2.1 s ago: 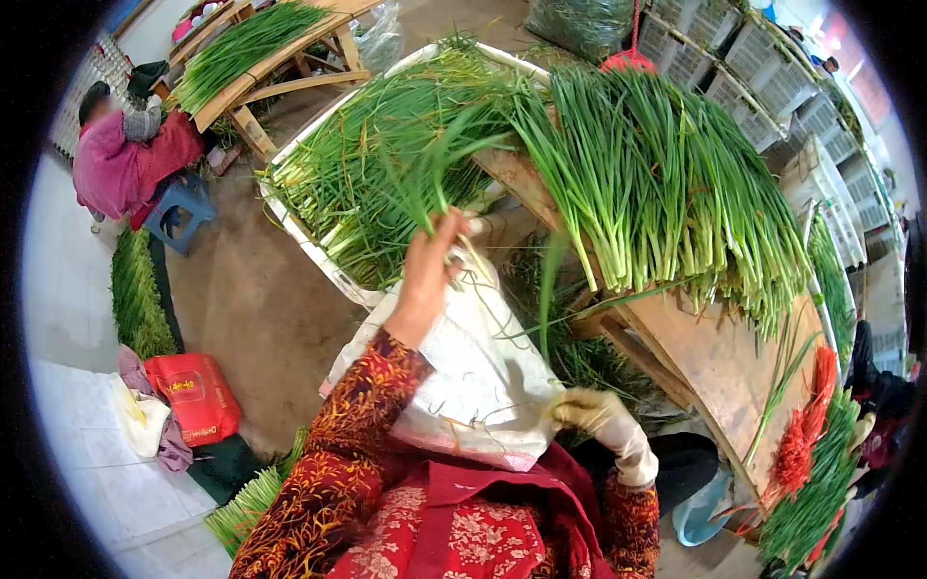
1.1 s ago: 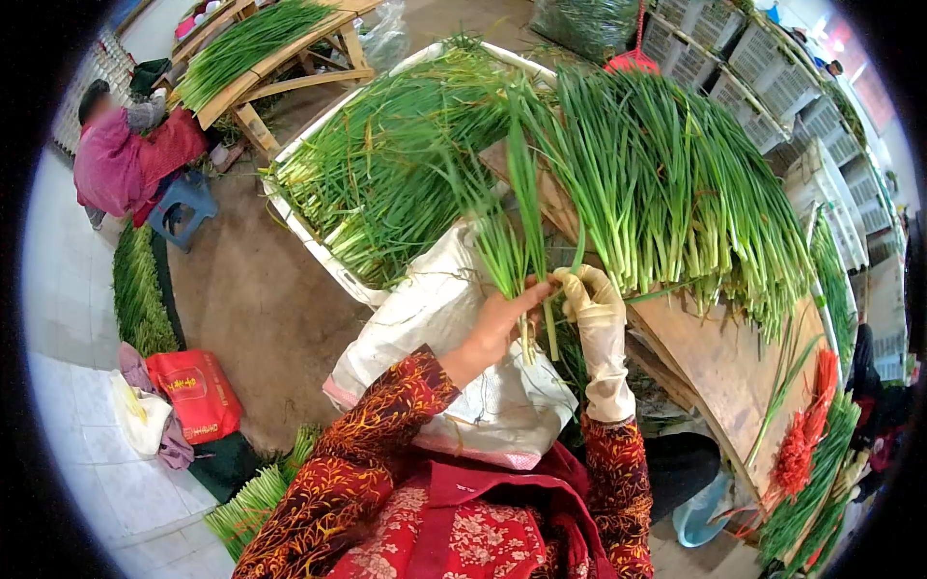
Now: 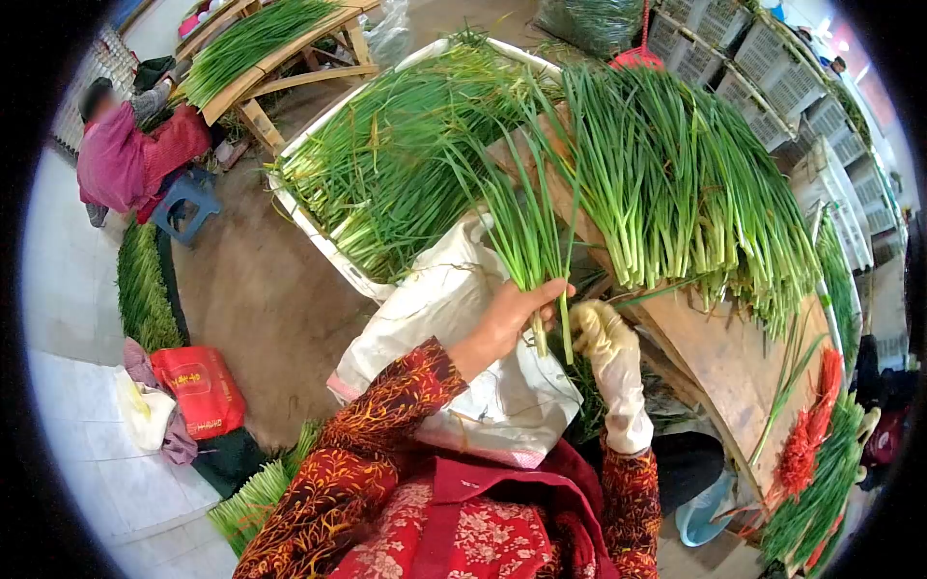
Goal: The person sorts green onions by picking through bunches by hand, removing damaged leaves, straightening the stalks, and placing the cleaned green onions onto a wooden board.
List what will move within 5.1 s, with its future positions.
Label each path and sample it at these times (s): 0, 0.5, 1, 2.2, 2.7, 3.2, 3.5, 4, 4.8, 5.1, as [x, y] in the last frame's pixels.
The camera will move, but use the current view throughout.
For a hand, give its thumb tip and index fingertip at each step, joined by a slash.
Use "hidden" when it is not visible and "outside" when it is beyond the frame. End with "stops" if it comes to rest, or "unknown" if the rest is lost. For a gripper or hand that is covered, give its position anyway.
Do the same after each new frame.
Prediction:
bunch of green onions: [524, 239] [520, 223] [526, 242] [539, 222] [486, 205] [531, 218] [541, 221] [525, 229] [517, 221] [527, 233]
left hand: [558, 282]/[564, 284] [559, 292]/[556, 297] [538, 288]/[553, 293] [575, 262]/[580, 256] [513, 244]/[523, 243] [576, 259]/[577, 253] [573, 261]/[578, 265] [546, 279]/[551, 277] [566, 261]/[566, 256] [558, 281]/[564, 276]
right hand: [584, 310]/[575, 316] [556, 282]/[554, 256] [562, 295]/[567, 280] [564, 324]/[583, 311] [572, 323]/[564, 322] [624, 266]/[638, 259] [581, 305]/[595, 295] [566, 271]/[568, 267] [582, 294]/[599, 290] [569, 278]/[575, 271]

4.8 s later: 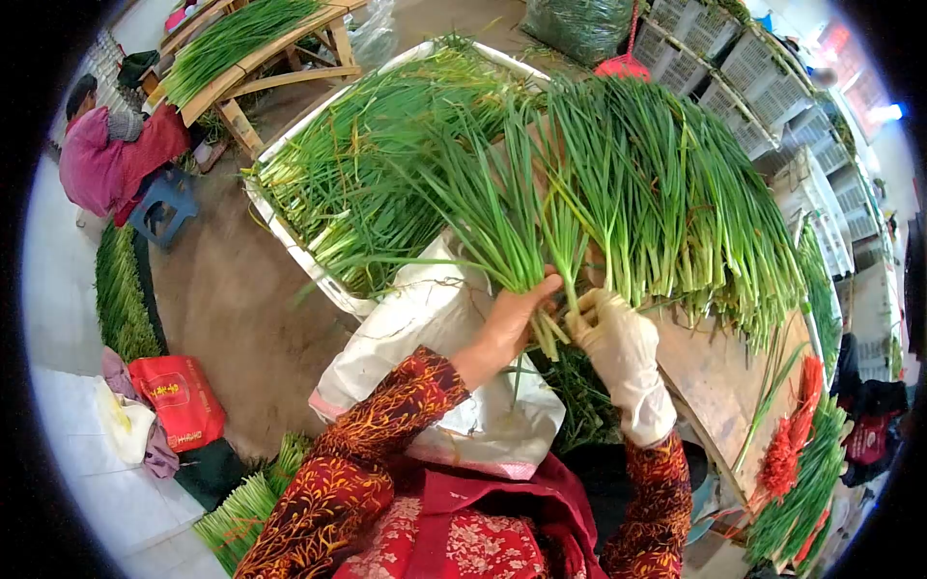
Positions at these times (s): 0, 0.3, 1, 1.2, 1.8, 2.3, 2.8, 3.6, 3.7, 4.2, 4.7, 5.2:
bunch of green onions: [504, 239] [513, 250] [463, 227] [499, 233] [427, 225] [503, 238] [438, 216] [519, 242] [519, 244] [495, 248] [489, 246] [494, 238]
left hand: [554, 281]/[552, 275] [544, 300]/[550, 294] [519, 262]/[524, 256] [558, 270]/[558, 266] [501, 251]/[509, 244] [558, 286]/[559, 276] [494, 255]/[504, 264] [558, 296]/[558, 287] [555, 299]/[558, 289] [546, 305]/[542, 285] [541, 305]/[540, 286] [531, 293]/[533, 280]
right hand: [570, 315]/[587, 311] [556, 297]/[561, 289] [599, 287]/[623, 281] [575, 320]/[587, 316] [623, 287]/[639, 282] [568, 327]/[582, 312] [538, 369]/[532, 360] [584, 315]/[591, 304] [585, 291]/[590, 282] [571, 282]/[570, 282] [548, 292]/[550, 266] [551, 290]/[556, 281]

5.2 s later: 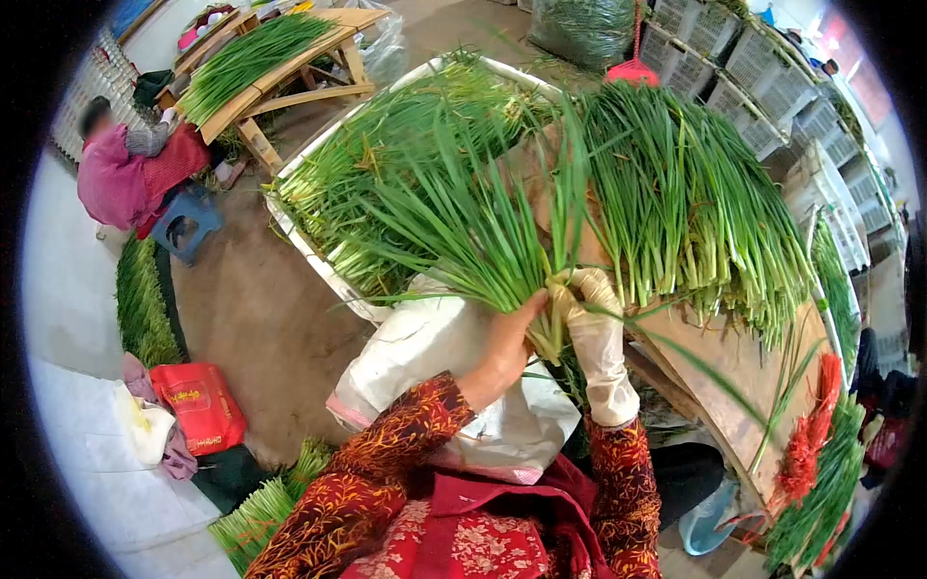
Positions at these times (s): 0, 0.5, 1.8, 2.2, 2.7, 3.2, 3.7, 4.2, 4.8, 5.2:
bunch of green onions: [500, 243] [515, 250] [460, 238] [446, 182] [482, 202] [523, 241] [507, 234] [437, 219] [511, 238] [533, 254]
left hand: [538, 295]/[541, 283] [551, 305]/[559, 295] [518, 288]/[519, 267] [531, 255]/[533, 236] [542, 278]/[546, 261] [567, 299]/[565, 282] [554, 299]/[554, 285] [528, 260]/[526, 239] [579, 303]/[577, 288] [580, 310]/[583, 305]
right hand: [555, 291]/[560, 282] [583, 350]/[578, 338] [661, 414]/[657, 415] [612, 322]/[623, 310] [613, 300]/[632, 289] [555, 354]/[574, 351] [569, 316]/[570, 304] [624, 294]/[640, 285] [625, 304]/[635, 302] [600, 318]/[607, 312]

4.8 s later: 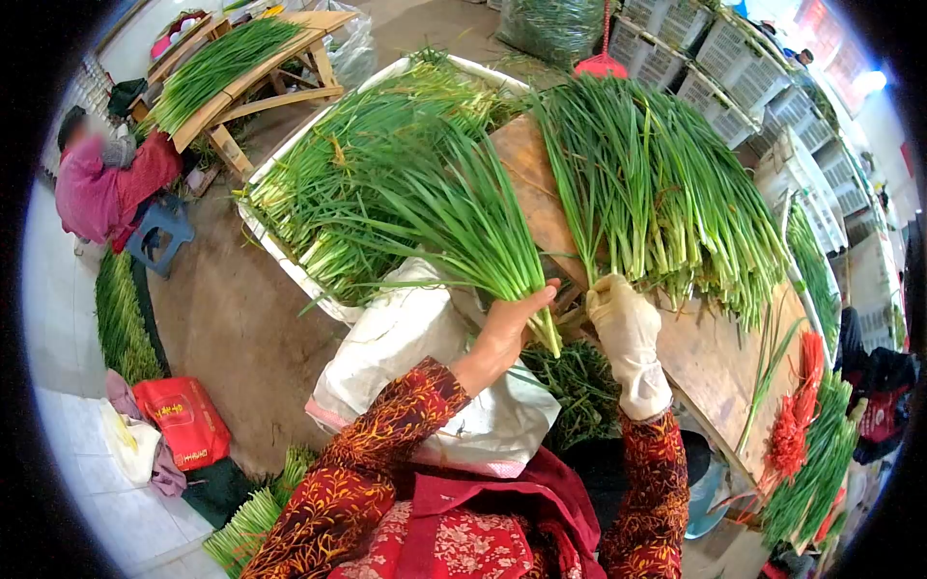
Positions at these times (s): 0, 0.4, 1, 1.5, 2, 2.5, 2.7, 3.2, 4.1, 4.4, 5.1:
bunch of green onions: [478, 232] [501, 247] [495, 243] [501, 252] [499, 253] [485, 250] [481, 245] [484, 269] [355, 291] [357, 302] [470, 319]
left hand: [550, 292]/[547, 278] [551, 300]/[554, 295] [538, 291]/[539, 287] [536, 307]/[540, 298] [543, 311]/[541, 300] [519, 309]/[527, 297] [507, 308]/[517, 294] [543, 346]/[548, 323] [388, 415]/[411, 396] [471, 380]/[464, 294] [539, 363]/[561, 339]
right hand: [596, 292]/[606, 289] [571, 307]/[578, 300] [559, 414]/[558, 411] [557, 313]/[553, 313] [552, 323]/[555, 319] [583, 344]/[576, 348] [560, 369]/[566, 370] [547, 357]/[554, 349] [512, 338]/[519, 342] [572, 400]/[579, 407] [610, 355]/[580, 326]

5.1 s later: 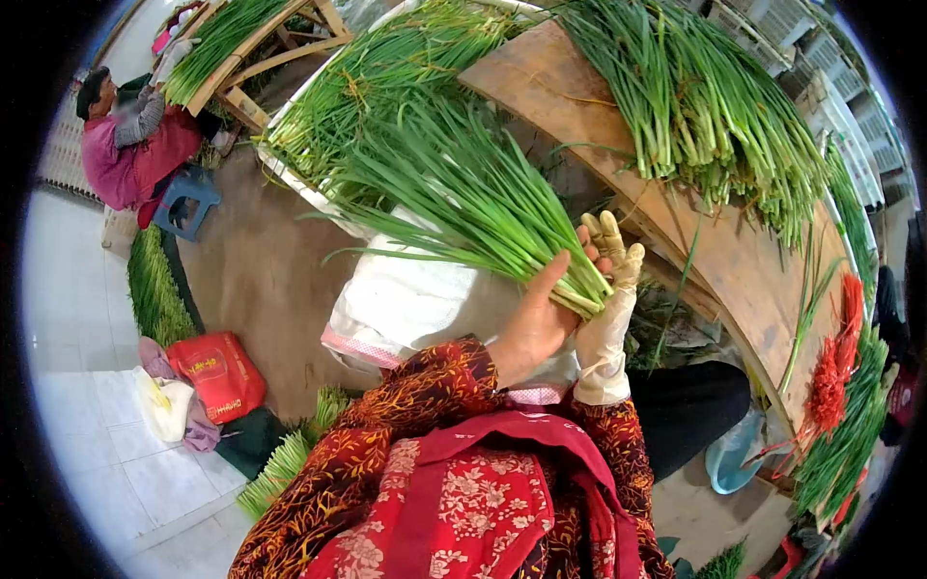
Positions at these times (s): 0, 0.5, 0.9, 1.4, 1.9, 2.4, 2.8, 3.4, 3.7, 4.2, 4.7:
bunch of green onions: [485, 210] [473, 208] [473, 214] [482, 209] [878, 247] [809, 288] [807, 313] [846, 343] [819, 321] [813, 329] [813, 321]
left hand: [562, 252]/[587, 233] [531, 240]/[582, 244] [514, 238]/[574, 243] [565, 259]/[561, 246] [869, 403]/[877, 351] [796, 347]/[790, 349] [801, 381]/[796, 389] [837, 396]/[828, 397] [837, 284]/[822, 275] [826, 298]/[819, 254] [812, 311]/[832, 291]
right hand: [642, 249]/[607, 219] [565, 293]/[570, 277] [615, 295]/[620, 304] [587, 294]/[597, 256] [712, 403]/[715, 387] [787, 379]/[792, 383] [792, 394]/[780, 392] [813, 410]/[816, 401] [787, 385]/[801, 374] [796, 423]/[793, 423] [792, 392]/[806, 381]

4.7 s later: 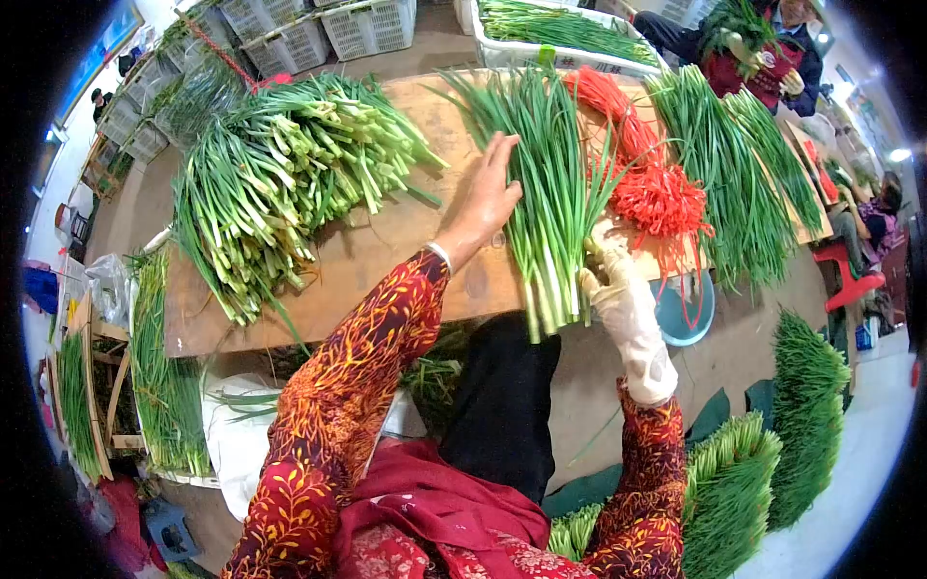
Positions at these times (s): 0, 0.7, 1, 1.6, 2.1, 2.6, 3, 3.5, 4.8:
single green onion: hidden hidden hidden [201, 330] [201, 330] [202, 349] [209, 363] [222, 390] [188, 376]
single green onion: hidden hidden hidden [192, 334] [260, 417] hidden hidden hidden hidden
left hand: [513, 186]/[513, 140] [446, 329]/[457, 293] [302, 412]/[304, 392] [204, 363]/[212, 342] [183, 375]/[199, 353] [220, 374]/[231, 358] [239, 382]/[247, 368] [265, 392]/[275, 386] [208, 390]/[219, 374]
right hand: [584, 273]/[590, 243] [485, 346]/[488, 333] [334, 412]/[336, 401] [213, 361]/[230, 381] [297, 447]/[310, 443] [241, 381]/[255, 392] [240, 391]/[249, 389] [270, 392]/[274, 389] [217, 402]/[218, 394]

